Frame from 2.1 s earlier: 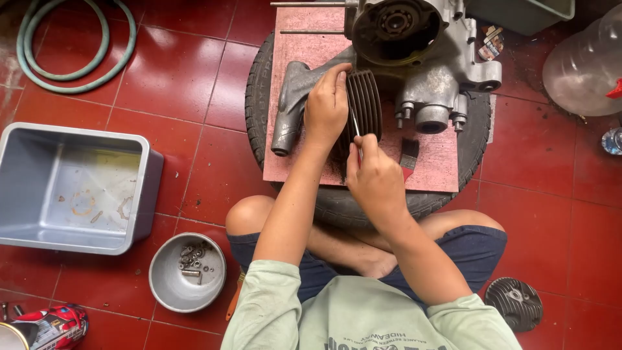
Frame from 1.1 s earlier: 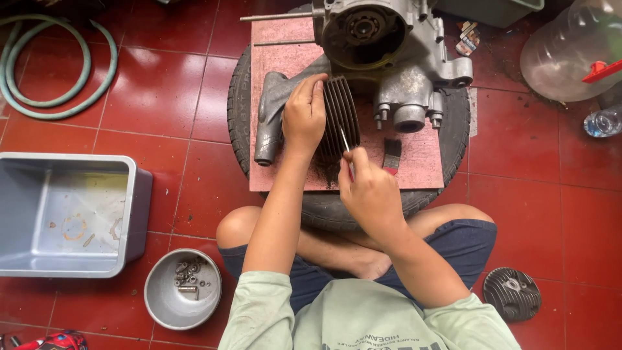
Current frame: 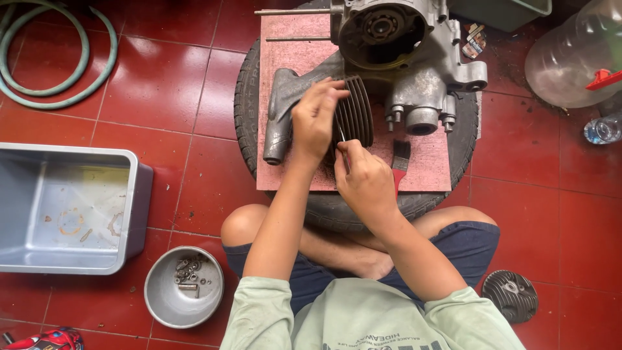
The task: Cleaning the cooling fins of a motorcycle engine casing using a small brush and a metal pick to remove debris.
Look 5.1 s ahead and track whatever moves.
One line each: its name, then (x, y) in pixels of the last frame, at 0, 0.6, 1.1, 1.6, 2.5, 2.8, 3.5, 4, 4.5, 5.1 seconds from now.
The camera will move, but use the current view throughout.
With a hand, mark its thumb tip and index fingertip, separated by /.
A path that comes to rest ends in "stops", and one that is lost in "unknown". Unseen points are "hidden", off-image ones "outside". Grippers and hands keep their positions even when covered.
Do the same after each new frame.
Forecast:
left hand: (332, 90)/(350, 90) (301, 76)/(326, 76) (318, 77)/(326, 78) (311, 87)/(325, 77) (311, 88)/(324, 79) (311, 89)/(324, 81) (313, 87)/(323, 81) (311, 88)/(321, 81) (311, 90)/(322, 84) (313, 93)/(325, 86)
right hand: (339, 152)/(342, 148) (339, 148)/(342, 146) (341, 160)/(343, 159) (335, 147)/(339, 146) (338, 162)/(341, 163) (337, 160)/(338, 160) (333, 155)/(332, 157) (339, 162)/(338, 163) (334, 155)/(334, 157) (333, 152)/(333, 153)

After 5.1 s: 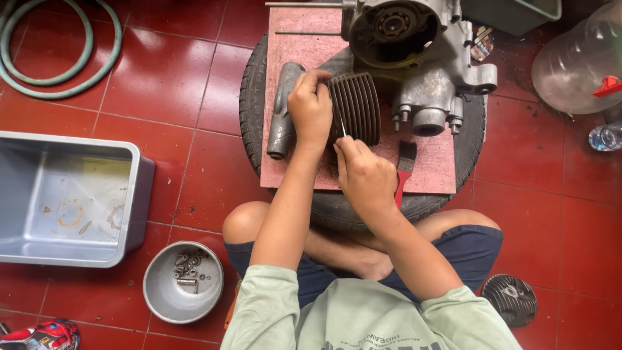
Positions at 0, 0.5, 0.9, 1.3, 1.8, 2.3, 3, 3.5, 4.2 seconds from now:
metal pick with red handle: (346, 142) (349, 164) (343, 150) (342, 141) (343, 144) (341, 142) (337, 132) (342, 143) (342, 140)
right hand: (338, 146)/(339, 147) (340, 177)/(340, 173) (333, 158)/(335, 157) (332, 149)/(334, 148) (332, 154)/(336, 153) (335, 150)/(338, 148) (328, 144)/(331, 144) (337, 155)/(334, 154) (335, 153)/(337, 150)

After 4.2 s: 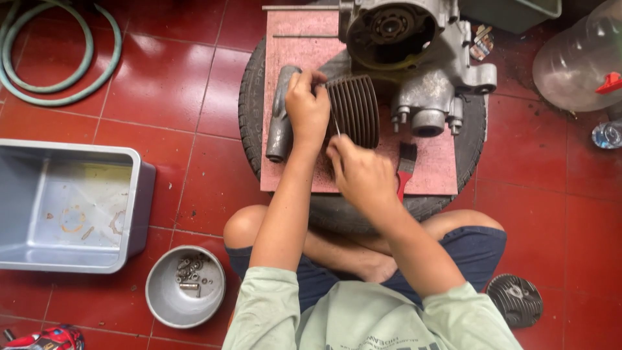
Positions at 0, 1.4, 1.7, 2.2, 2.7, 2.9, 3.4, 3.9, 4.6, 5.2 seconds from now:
metal pick with red handle: (339, 139) (349, 135) (357, 139) (457, 188) (580, 249) (618, 243) (542, 174) (607, 194) (525, 140) (480, 126)
left hand: (319, 90)/(324, 84) (319, 91)/(324, 84) (320, 93)/(325, 86) (318, 93)/(325, 87) (337, 92)/(342, 83) (332, 95)/(334, 81) (327, 93)/(328, 77) stops
right hand: (333, 152)/(335, 149) (331, 153)/(332, 152) (337, 159)/(335, 148) (399, 189)/(394, 173) (399, 189)/(400, 178) (385, 169)/(382, 160) (368, 156)/(364, 153) (390, 154)/(385, 151) (377, 136)/(376, 133) (374, 129)/(372, 128)

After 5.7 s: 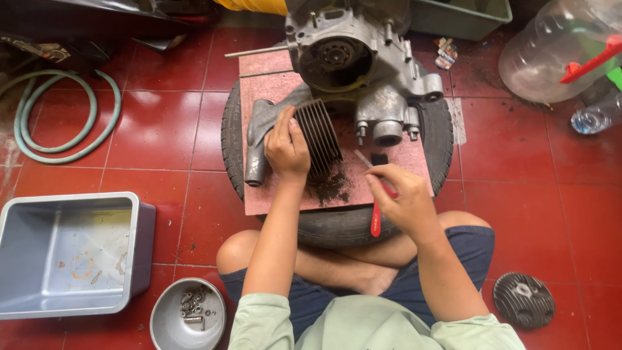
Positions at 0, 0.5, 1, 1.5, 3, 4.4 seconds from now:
dark finned engine cylinder: (316, 138) (313, 138) (314, 136) (315, 138) (341, 165) (328, 152)
metal pick with red handle: (374, 171) (407, 171) (398, 167) stops
small red-handled brush: (377, 197) (377, 197) (377, 197) (372, 194) (382, 174) (355, 169)
left hand: (293, 120)/(294, 107) (292, 120)/(282, 111) (355, 144)/(286, 128) (340, 153)/(289, 128) (331, 190)/(323, 143) (308, 168)/(319, 125)
right hand: (371, 178)/(367, 174) (399, 182)/(396, 168) (385, 213)/(368, 205) (370, 211)/(358, 206) (369, 192)/(369, 154) (343, 191)/(355, 155)

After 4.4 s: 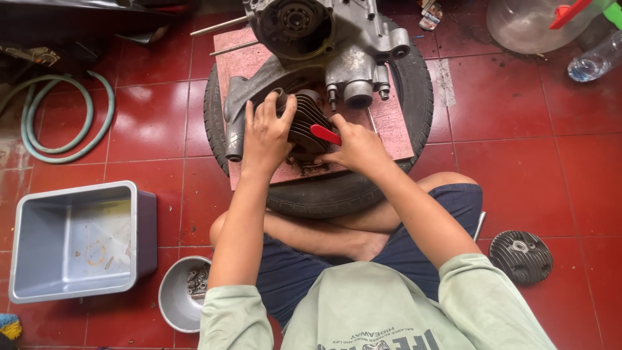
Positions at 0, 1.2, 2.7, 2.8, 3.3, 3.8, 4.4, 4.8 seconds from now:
dark finned engine cylinder: (305, 122) (299, 125) (287, 113) (289, 112) (290, 110) (281, 109) (287, 116) (288, 116)
small red-handled brush: (332, 137) (316, 134) (314, 163) (308, 145) (303, 168) (301, 123) (253, 62) (264, 64)
left hand: (289, 142)/(291, 96) (314, 167)/(280, 108) (260, 111)/(280, 97) (265, 109)/(281, 96) (249, 79)/(268, 60) (246, 91)/(270, 77) (245, 120)/(251, 92) (248, 119)/(257, 90)
right hand: (323, 161)/(332, 124) (290, 152)/(320, 121) (303, 156)/(313, 165) (303, 149)/(305, 147) (297, 167)/(301, 167) (282, 112)/(298, 127) (236, 56)/(256, 71) (251, 65)/(266, 81)

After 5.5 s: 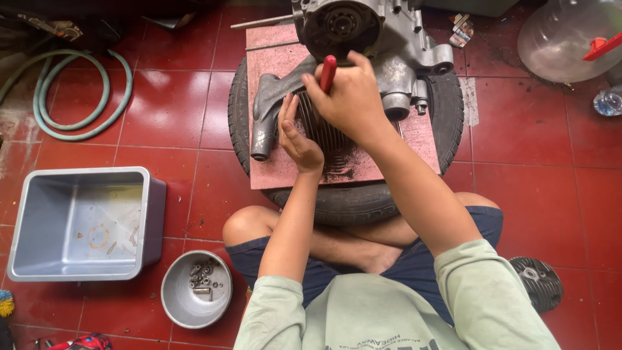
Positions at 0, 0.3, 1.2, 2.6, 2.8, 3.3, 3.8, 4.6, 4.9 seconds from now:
dark finned engine cylinder: (321, 122) (322, 124) (329, 119) stops
small red-handled brush: (327, 82) (325, 89) (354, 173) (348, 56) (351, 65) (348, 70) (349, 69) (346, 63) (351, 70)
left hand: (283, 125)/(296, 95) (285, 122)/(304, 97) (315, 97)/(319, 82) (310, 104)/(313, 84) (310, 104)/(313, 83) (317, 102)/(319, 83) (312, 102)/(311, 82) stops
right hand: (308, 80)/(319, 95) (300, 72)/(317, 86) (337, 157)/(347, 171) (331, 44)/(340, 62) (330, 54)/(341, 77) (329, 58)/(339, 82) (325, 57)/(338, 74) (332, 55)/(342, 75) (336, 56)/(346, 84)

